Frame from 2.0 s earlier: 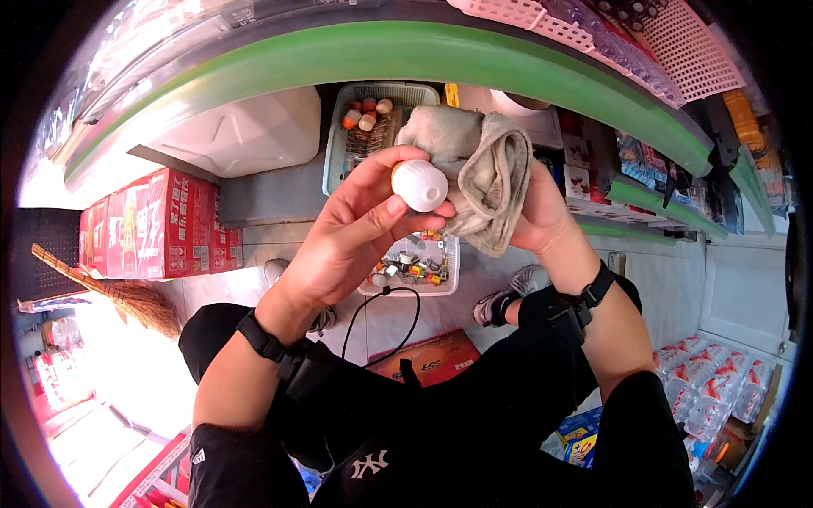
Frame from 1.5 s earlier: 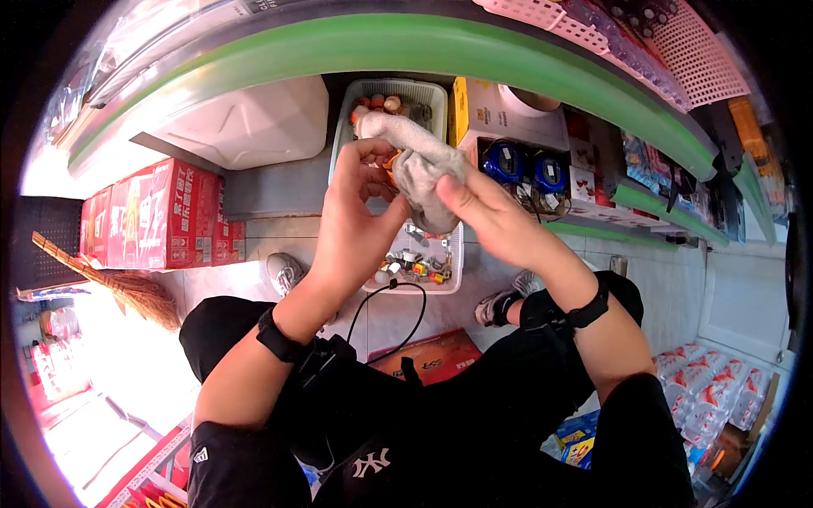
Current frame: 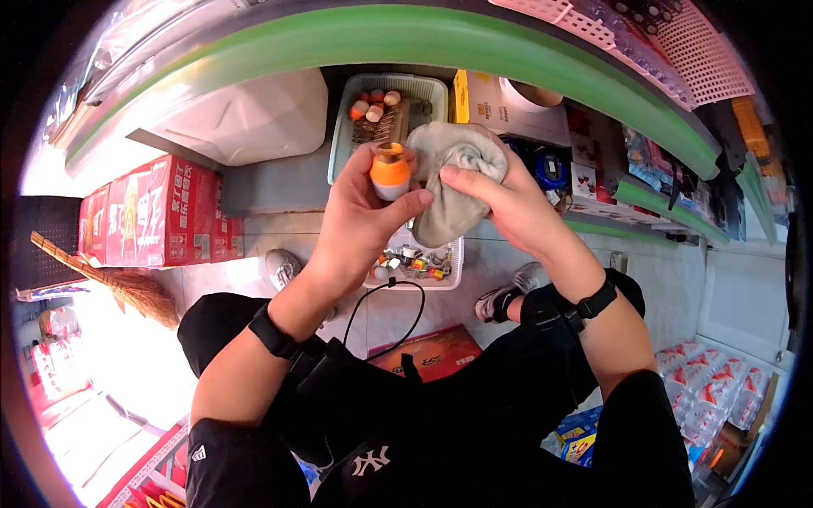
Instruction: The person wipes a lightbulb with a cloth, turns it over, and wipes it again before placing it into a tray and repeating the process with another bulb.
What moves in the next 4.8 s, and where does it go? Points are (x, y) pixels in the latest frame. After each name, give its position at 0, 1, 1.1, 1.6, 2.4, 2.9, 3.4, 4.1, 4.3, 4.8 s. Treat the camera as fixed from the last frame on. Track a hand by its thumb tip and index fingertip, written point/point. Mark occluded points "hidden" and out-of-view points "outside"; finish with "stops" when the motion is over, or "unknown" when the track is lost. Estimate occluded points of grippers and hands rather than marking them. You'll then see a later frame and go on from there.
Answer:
orange and white lightbulb: (390, 171) (373, 147) (388, 149) (415, 165) (408, 162) (415, 179) (439, 175) (437, 189) (421, 177) (406, 152)
gray cleaning cloth: (455, 175) (470, 170) (480, 164) (452, 171) (471, 159) (461, 174) (477, 163) (470, 167) (471, 158) (493, 187)
left hand: (422, 188)/(414, 156) (388, 173)/(384, 140) (402, 175)/(393, 141) (434, 195)/(417, 155) (413, 174)/(403, 142) (427, 196)/(423, 168) (421, 168)/(425, 170) (432, 196)/(437, 175) (407, 167)/(420, 171) (405, 173)/(396, 149)
right hand: (447, 167)/(440, 135) (489, 120)/(457, 124) (508, 126)/(466, 121) (436, 181)/(433, 148) (450, 175)/(451, 132) (444, 164)/(444, 143) (458, 148)/(459, 136) (445, 158)/(459, 133) (443, 165)/(455, 129) (493, 136)/(475, 139)

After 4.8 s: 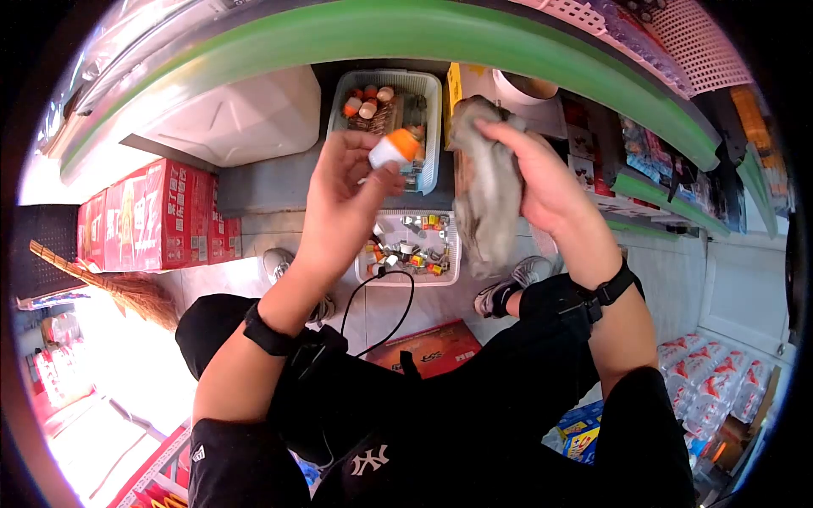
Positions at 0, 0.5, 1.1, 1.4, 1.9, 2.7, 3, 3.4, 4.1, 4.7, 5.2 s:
orange and white lightbulb: (395, 149) (405, 167) (419, 162) (412, 159) (418, 159) (412, 171) (420, 161) (393, 163) (412, 187) (377, 179) (363, 101)
gray cleaning cloth: (485, 182) (441, 165) (447, 148) (453, 163) (444, 148) (441, 155) (446, 149) (447, 163) (449, 170) (522, 148) (564, 142)
left hand: (394, 170)/(384, 146) (418, 193)/(386, 167) (388, 163)/(412, 164) (402, 175)/(393, 164) (407, 178)/(409, 168) (422, 199)/(394, 175) (398, 171)/(409, 162) (408, 179)/(386, 152) (429, 202)/(429, 170) (379, 184)/(370, 181) (366, 102)/(354, 104)
right hand: (484, 129)/(466, 133) (431, 166)/(425, 148) (429, 167)/(431, 137) (430, 168)/(438, 145) (420, 168)/(421, 136) (412, 179)/(418, 144) (425, 170)/(425, 138) (430, 170)/(433, 148) (430, 170)/(434, 145) (511, 135)/(512, 120) (562, 136)/(571, 127)

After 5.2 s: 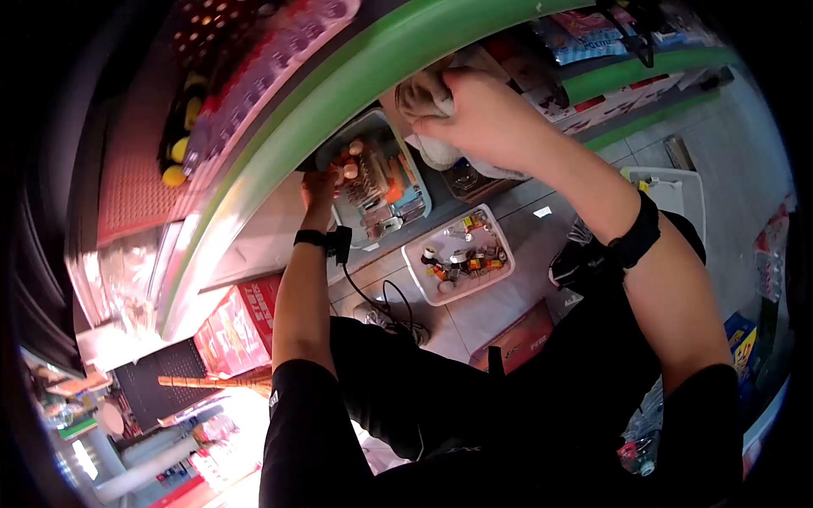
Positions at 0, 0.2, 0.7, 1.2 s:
gray cleaning cloth: (438, 124) (445, 114) (432, 120) (468, 161)
left hand: (337, 171)/(332, 178) (336, 155)/(331, 163) (337, 147)/(332, 156) (407, 242)/(393, 248)
right hand: (419, 128)/(442, 98) (436, 126)/(455, 100) (421, 128)/(439, 96) (420, 138)/(445, 124)

